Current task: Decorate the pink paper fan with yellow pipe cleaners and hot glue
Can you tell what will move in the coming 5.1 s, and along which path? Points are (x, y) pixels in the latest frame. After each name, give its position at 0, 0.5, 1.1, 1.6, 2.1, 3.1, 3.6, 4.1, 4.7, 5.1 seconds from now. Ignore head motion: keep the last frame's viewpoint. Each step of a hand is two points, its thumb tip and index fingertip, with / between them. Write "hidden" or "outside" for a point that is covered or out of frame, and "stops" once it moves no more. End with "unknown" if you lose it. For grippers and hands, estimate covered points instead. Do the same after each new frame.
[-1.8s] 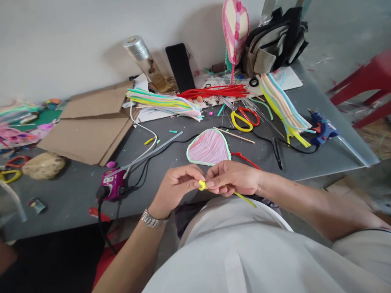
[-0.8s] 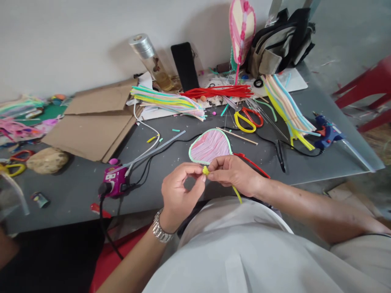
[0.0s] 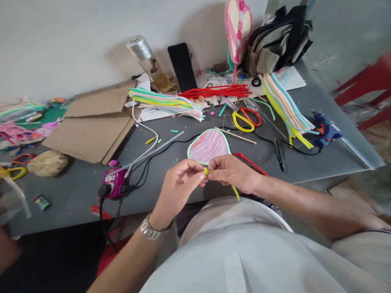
yellow pipe cleaner with a flower-shaped end: (206, 172) (207, 178) (206, 177) (209, 188) (207, 182) (210, 186) (211, 177) (213, 183) (210, 177) (207, 172)
left hand: (206, 173)/(205, 173) (209, 175)/(205, 180) (207, 175)/(202, 180) (204, 183)/(206, 189) (208, 179)/(203, 183) (212, 182)/(206, 187) (210, 178)/(208, 187) (211, 183)/(209, 189) (209, 173)/(206, 182) (209, 173)/(208, 177)
right hand: (203, 178)/(211, 176) (207, 182)/(212, 181) (210, 177)/(211, 179) (208, 186)/(210, 183) (212, 179)/(211, 184) (213, 185)/(216, 186) (216, 177)/(215, 181) (218, 182)/(213, 189) (215, 177)/(212, 180) (206, 174)/(212, 177)

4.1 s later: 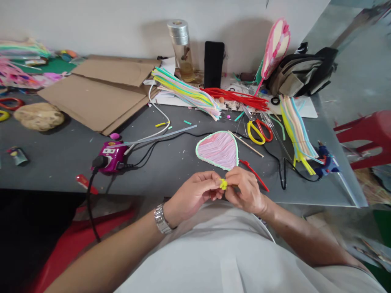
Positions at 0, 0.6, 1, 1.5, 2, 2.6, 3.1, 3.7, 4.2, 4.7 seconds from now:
yellow pipe cleaner with a flower-shaped end: (224, 184) (222, 177) (221, 171) (220, 173) (222, 174) (228, 178) (226, 178) (226, 173) (226, 175) (230, 178)
left hand: (224, 183)/(218, 189) (222, 173)/(217, 181) (224, 173)/(220, 177) (222, 169)/(218, 178) (224, 169)/(221, 177) (229, 171)/(223, 177) (225, 170)/(221, 175) (229, 169)/(224, 175) (227, 174)/(222, 177) (228, 175)/(228, 179)
right hand: (227, 184)/(223, 189) (226, 179)/(223, 181) (223, 173)/(224, 177) (220, 173)/(222, 178) (225, 174)/(223, 174) (228, 173)/(232, 175) (226, 171)/(229, 174) (226, 167)/(228, 170) (234, 170)/(233, 180) (232, 175)/(235, 177)

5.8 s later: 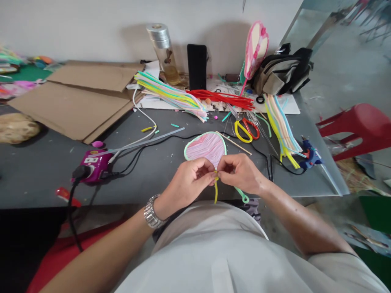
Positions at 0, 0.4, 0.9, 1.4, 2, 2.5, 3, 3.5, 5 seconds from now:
yellow pipe cleaner with a flower-shaped end: (216, 181) (217, 175) (216, 178) (215, 177) (216, 174) (214, 171) (209, 171) (208, 165) (204, 144)
left hand: (218, 174)/(213, 178) (223, 166)/(215, 170) (219, 169)/(212, 173) (216, 170)/(213, 174) (217, 171)/(214, 175) (214, 164)/(210, 172) (214, 166)/(207, 173) (208, 160)/(206, 165) (200, 141)/(198, 142)
right hand: (218, 175)/(222, 179) (217, 166)/(220, 171) (217, 170)/(221, 174) (219, 171)/(219, 173) (214, 168)/(219, 171) (211, 170)/(215, 171) (206, 172)/(213, 172) (206, 161)/(211, 165) (217, 151)/(213, 151)

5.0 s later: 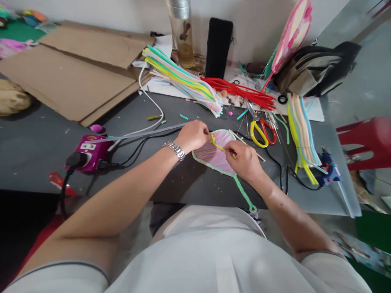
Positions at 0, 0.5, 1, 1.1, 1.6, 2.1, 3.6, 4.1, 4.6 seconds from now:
yellow pipe cleaner with a flower-shaped end: (215, 143) (215, 144) (214, 143) (213, 142) (214, 143) (215, 144) (215, 160) (214, 155) (213, 139)
right hand: (229, 153)/(223, 153) (228, 159)/(223, 161) (225, 160)/(220, 161) (226, 159)/(221, 160) (226, 159)/(221, 160) (228, 158)/(222, 159) (217, 142)/(212, 142) (215, 140)/(213, 141) (216, 144)/(216, 146)

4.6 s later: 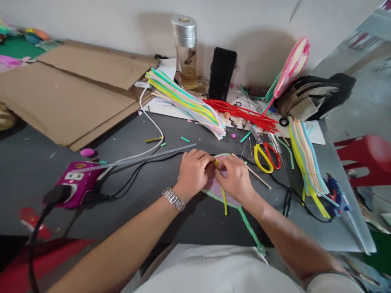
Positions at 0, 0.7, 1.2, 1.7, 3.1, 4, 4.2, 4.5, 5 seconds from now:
left hand: (213, 162)/(215, 164) (212, 162)/(217, 163) (212, 162)/(214, 163) (216, 164)/(214, 164) (224, 161)/(216, 158) (219, 165)/(215, 165) (212, 156)/(212, 157) (211, 159)/(211, 159) (214, 162)/(215, 164)
right hand: (220, 170)/(219, 173) (220, 173)/(216, 174) (224, 170)/(216, 171) (223, 166)/(216, 166) (225, 172)/(221, 176) (225, 176)/(220, 176) (223, 176)/(217, 176) (222, 172)/(218, 175) (221, 172)/(217, 175)

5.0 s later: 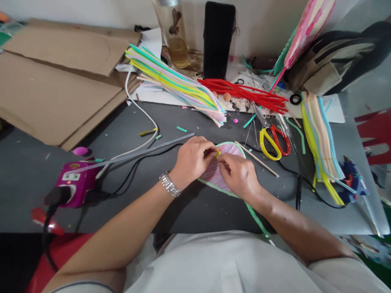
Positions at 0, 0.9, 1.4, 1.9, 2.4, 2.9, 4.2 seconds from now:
yellow pipe cleaner with a flower-shaped end: (218, 154) (215, 153) (219, 154) (215, 152) (216, 152) (219, 157) (229, 170)
left hand: (215, 152)/(216, 154) (206, 146)/(209, 147) (213, 152)/(215, 153) (212, 150)/(213, 151) (214, 151)/(215, 152) (218, 150)/(215, 153) (217, 151)/(214, 154)
right hand: (223, 162)/(218, 165) (224, 164)/(216, 156) (226, 164)/(219, 158) (226, 164)/(216, 155) (226, 165)/(216, 156) (230, 171)/(222, 170) (250, 194)/(241, 188)

